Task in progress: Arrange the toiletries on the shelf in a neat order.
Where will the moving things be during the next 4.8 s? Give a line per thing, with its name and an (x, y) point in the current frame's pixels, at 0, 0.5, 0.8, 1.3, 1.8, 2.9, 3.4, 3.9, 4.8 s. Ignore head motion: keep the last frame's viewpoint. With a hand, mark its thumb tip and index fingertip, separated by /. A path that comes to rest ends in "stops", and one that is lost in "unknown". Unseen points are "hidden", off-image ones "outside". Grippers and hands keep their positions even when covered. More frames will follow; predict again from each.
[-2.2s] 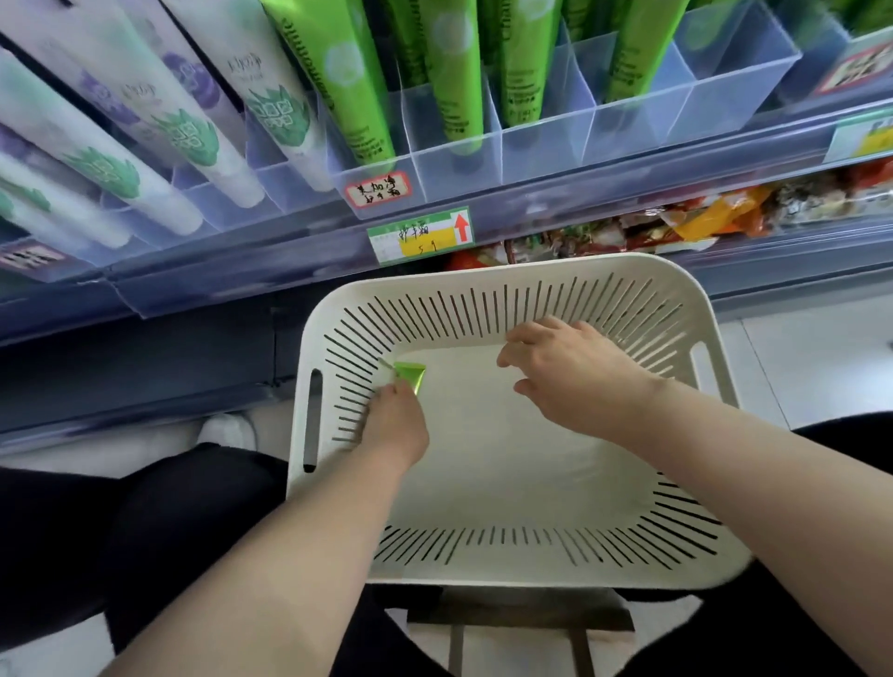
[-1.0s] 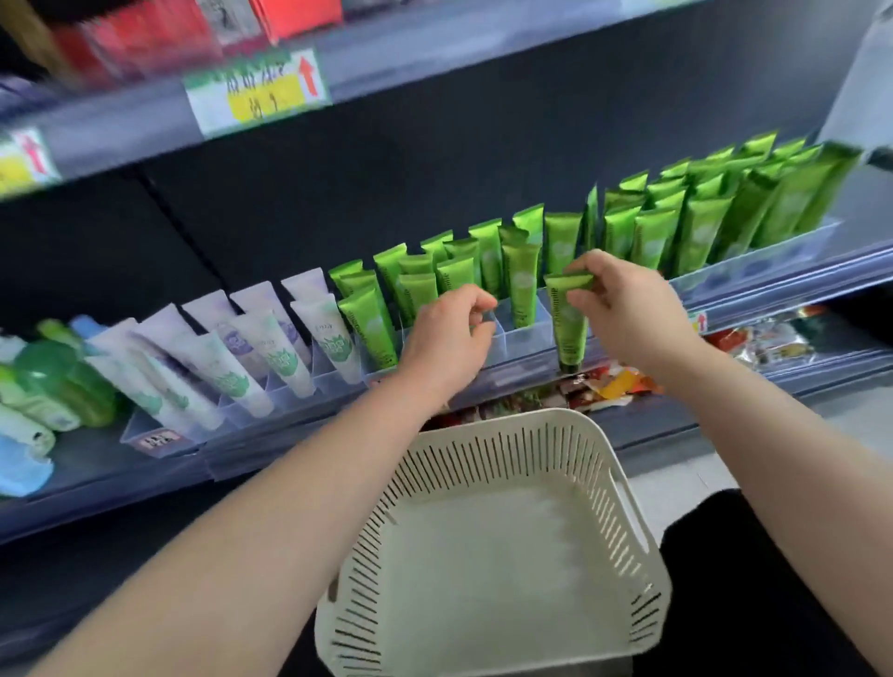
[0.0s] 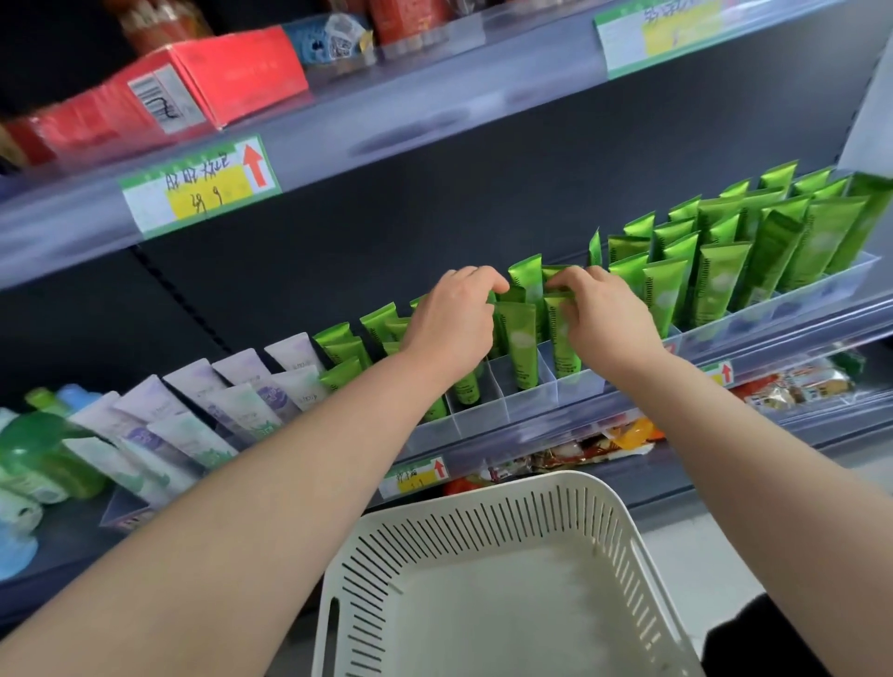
small green tube: (562, 335) (559, 340) (557, 344) (553, 351) (553, 351) (569, 333) (588, 324) stops
left hand: (481, 295)/(502, 276) (463, 315)/(488, 303) (441, 343)/(463, 330) (363, 381)/(384, 362) (376, 390)/(396, 371) (560, 260)/(567, 253) (555, 258)/(558, 263) (554, 271)/(568, 242) (527, 259)/(533, 248)
right hand: (570, 298)/(554, 277) (541, 304)/(524, 290) (513, 322)/(493, 314) (425, 388)/(416, 382) (472, 407)/(465, 406) (579, 301)/(570, 288) (601, 284)/(592, 275) (595, 303)/(588, 276) (587, 305)/(577, 287)

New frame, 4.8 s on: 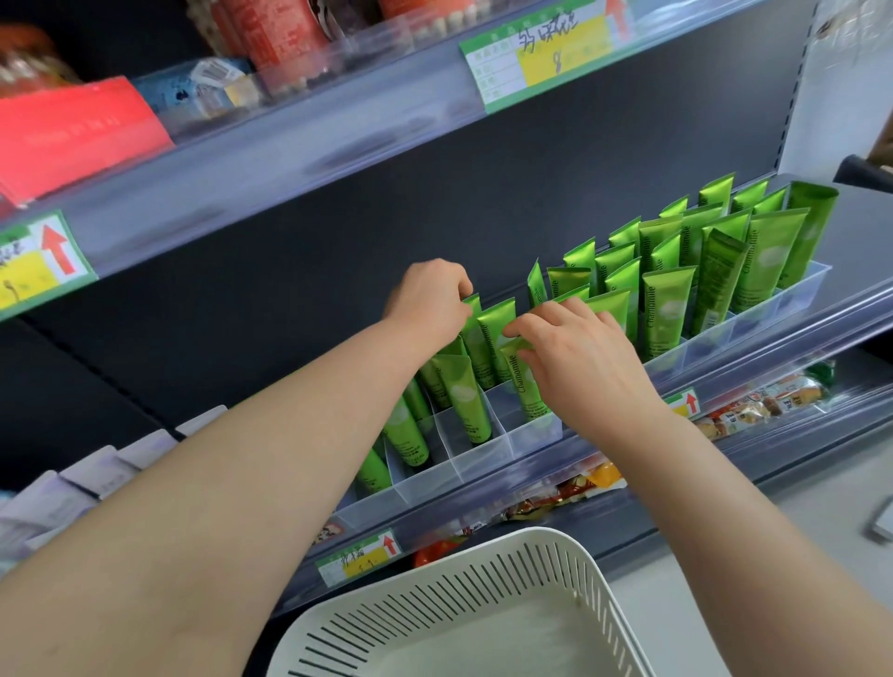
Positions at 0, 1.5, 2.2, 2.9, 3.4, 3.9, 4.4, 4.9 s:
small green tube: (526, 380) hidden hidden hidden hidden hidden hidden (521, 360)
small green tube: (465, 398) (457, 398) (452, 409) (466, 403) (465, 409) (466, 408) (449, 408) (449, 408)
left hand: (463, 301)/(469, 287) (432, 325)/(442, 312) (402, 309)/(411, 318) (447, 323)/(445, 325) (400, 323)/(416, 322) (418, 314)/(425, 316) (374, 320)/(388, 303) (322, 329)/(340, 316)
right hand: (528, 349)/(515, 331) (474, 370)/(465, 361) (475, 372)/(458, 362) (491, 371)/(472, 358) (461, 366)/(465, 350) (464, 370)/(475, 362) (454, 380)/(455, 361) (401, 385)/(386, 382)

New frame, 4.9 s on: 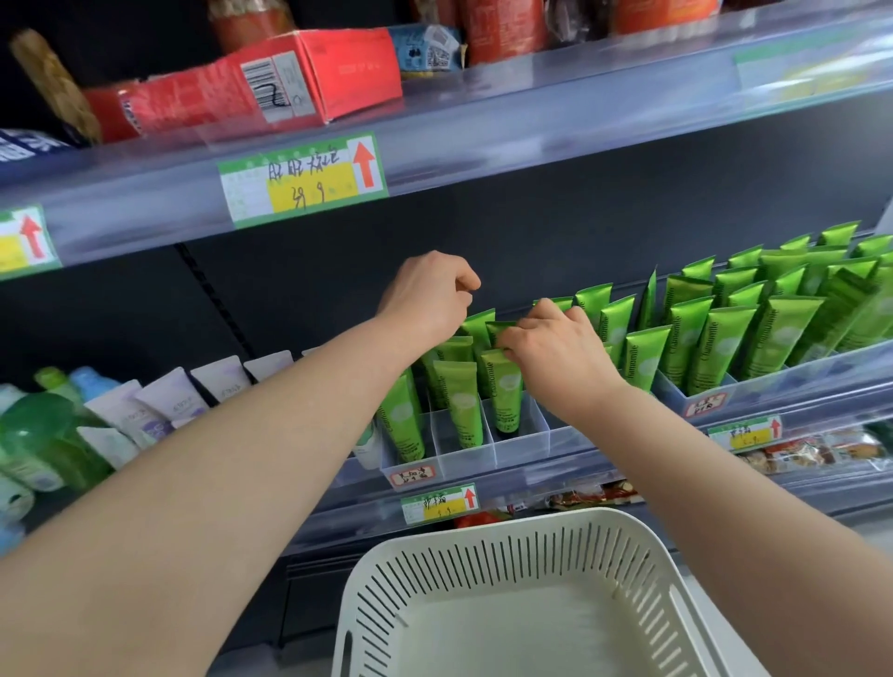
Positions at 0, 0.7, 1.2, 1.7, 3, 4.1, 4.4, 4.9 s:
small green tube: (504, 389) (529, 400) (528, 400) (528, 399) hidden hidden hidden hidden
small green tube: (462, 403) (462, 403) (462, 403) (462, 403) (462, 403) (465, 412) (463, 414) (462, 435)
left hand: (463, 288)/(479, 279) (507, 316)/(517, 310) (501, 291)/(501, 298) (467, 303)/(483, 309) (410, 317)/(423, 307) (460, 319)/(455, 316) (457, 339)/(454, 336) (376, 319)/(386, 316)
right hand: (522, 353)/(506, 348) (535, 371)/(532, 350) (527, 369)/(532, 344) (539, 374)/(549, 354) (481, 369)/(467, 370) (466, 364)/(473, 360) (464, 368)/(470, 362) (418, 364)/(410, 351)

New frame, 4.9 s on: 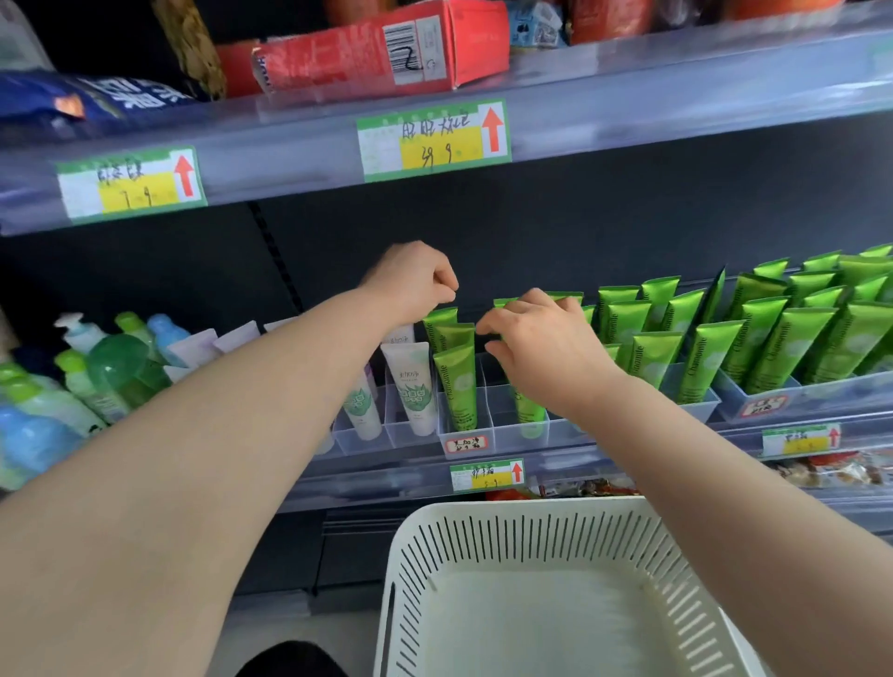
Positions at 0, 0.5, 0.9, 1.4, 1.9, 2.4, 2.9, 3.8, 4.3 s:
clear tray of small green tubes: (558, 419) (558, 419) (558, 419) (558, 419) (558, 419) (558, 419) (558, 419) (558, 419) (571, 402)
small green tube: (458, 388) (467, 393) (468, 396) (469, 395) (460, 306) stops
left hand: (447, 290)/(455, 288) (426, 310)/(438, 312) (444, 301)/(458, 307) (454, 328)/(457, 324) (466, 321)/(467, 319) (466, 311)/(472, 295) (510, 373)/(524, 357) (556, 485)/(526, 415) (565, 487)/(524, 414)
right hand: (491, 334)/(481, 322) (481, 362)/(478, 370) (471, 359)/(473, 351) (466, 360)/(465, 342) (502, 363)/(497, 355) (512, 376)/(509, 356) (603, 433)/(604, 392) (636, 452)/(658, 395) (625, 455)/(652, 397)

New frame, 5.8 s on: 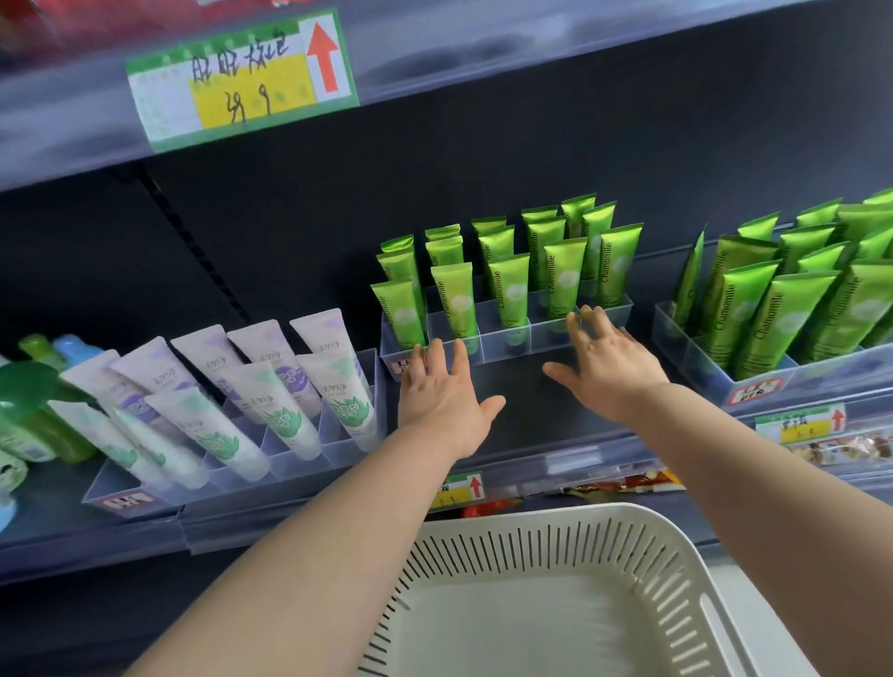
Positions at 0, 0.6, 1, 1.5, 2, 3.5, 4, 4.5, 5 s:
clear tray of small green tubes: (505, 314) (500, 296) (467, 288) stops
clear tray of large green tubes: (788, 349) (788, 349) (788, 349) (788, 349) (838, 334) (624, 368) (622, 371) (570, 381) (543, 385)
left hand: (501, 387)/(457, 331) (497, 364)/(454, 313) (508, 372)/(472, 321) (693, 404)/(669, 336) (750, 414)/(741, 361) (503, 438)/(494, 395) (517, 452)/(532, 390) (460, 459)/(473, 406) (463, 447)/(458, 411)
right hand: (545, 358)/(573, 307) (537, 334)/(564, 287) (552, 340)/(575, 294) (750, 387)/(765, 349) (865, 419)/(829, 343) (599, 447)/(569, 383) (635, 436)/(639, 375) (576, 443)/(575, 381) (571, 441)/(564, 389)

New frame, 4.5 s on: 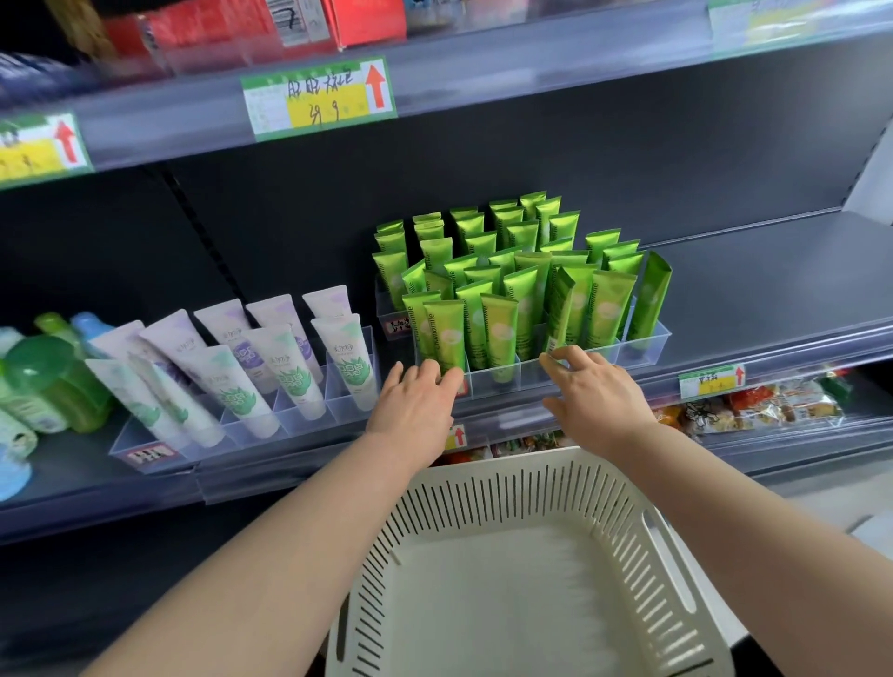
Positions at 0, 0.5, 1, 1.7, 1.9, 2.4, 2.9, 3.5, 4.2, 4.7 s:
clear tray of large green tubes: (537, 353) (515, 355) (529, 362) stops
left hand: (448, 409)/(458, 365) (452, 392)/(447, 367) (600, 254)/(595, 245) (613, 249)/(602, 251) (626, 269)/(607, 263) (623, 250)/(614, 254) (587, 228)/(592, 229) (603, 244)/(611, 219) (577, 235)/(590, 216) (591, 229)/(599, 202)
right hand: (541, 389)/(540, 343) (537, 385)/(531, 348) (656, 302)/(655, 298) (668, 272)/(653, 264) (671, 268)/(658, 260) (653, 275)/(642, 261) (650, 270)/(642, 255) (637, 271)/(637, 247) stops

